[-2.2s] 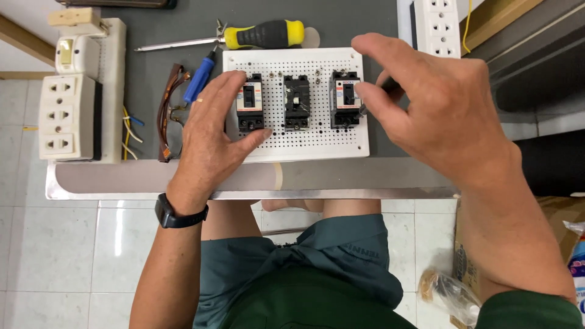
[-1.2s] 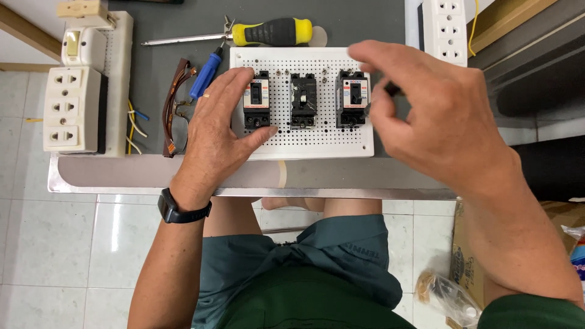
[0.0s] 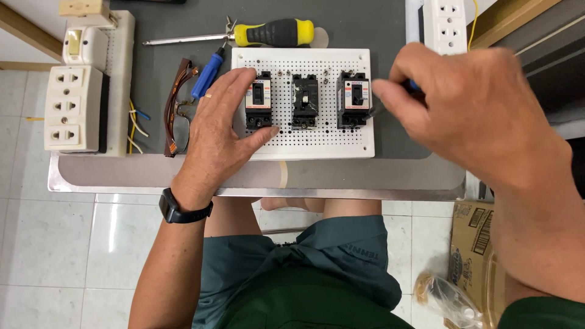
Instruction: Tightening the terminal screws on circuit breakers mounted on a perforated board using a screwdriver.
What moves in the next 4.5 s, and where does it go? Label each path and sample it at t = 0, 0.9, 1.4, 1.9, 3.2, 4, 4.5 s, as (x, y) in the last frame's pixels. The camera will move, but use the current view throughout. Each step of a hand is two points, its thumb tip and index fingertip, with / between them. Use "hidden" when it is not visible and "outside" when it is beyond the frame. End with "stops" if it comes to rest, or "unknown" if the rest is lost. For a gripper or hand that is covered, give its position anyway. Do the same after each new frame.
black and blue handled screwdriver: (408, 88) (407, 108) (397, 92) (398, 87) (392, 96) stops
right hand: (386, 84)/(412, 92) (383, 106)/(348, 82) (387, 98)/(360, 66) (376, 91)/(358, 63) (383, 100)/(352, 74) (382, 91)/(356, 57) (369, 89)/(355, 60)

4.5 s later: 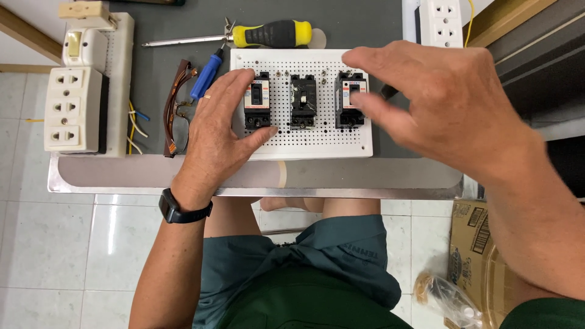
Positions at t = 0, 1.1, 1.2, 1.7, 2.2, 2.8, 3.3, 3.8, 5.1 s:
black and blue handled screwdriver: (388, 92) (391, 97) (390, 89) (390, 93) (394, 91) (397, 90) (392, 98) (402, 90) (391, 88)
right hand: (366, 88)/(351, 60) (374, 100)/(349, 66) (366, 96)/(352, 55) (374, 99)/(353, 54) (375, 94)/(356, 56) (370, 97)/(387, 82) (376, 99)/(352, 62) (370, 85)/(369, 59) (367, 82)/(354, 59)

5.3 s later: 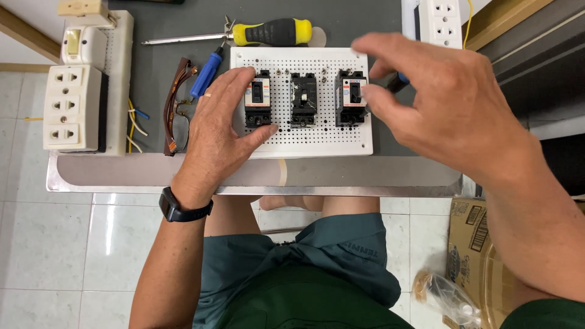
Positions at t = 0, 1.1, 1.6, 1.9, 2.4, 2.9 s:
black and blue handled screwdriver: (396, 84) (397, 90) (394, 97) (396, 98) (392, 96) (393, 90)
left hand: (275, 127)/(250, 71) (274, 126)/(250, 70) (275, 127)/(251, 70) (275, 127)/(251, 71) (276, 123)/(248, 70) (325, 113)/(301, 69)
right hand: (385, 81)/(361, 50) (377, 92)/(363, 61) (383, 101)/(362, 72) (379, 101)/(363, 76) (384, 99)/(353, 57) (376, 90)/(366, 41)

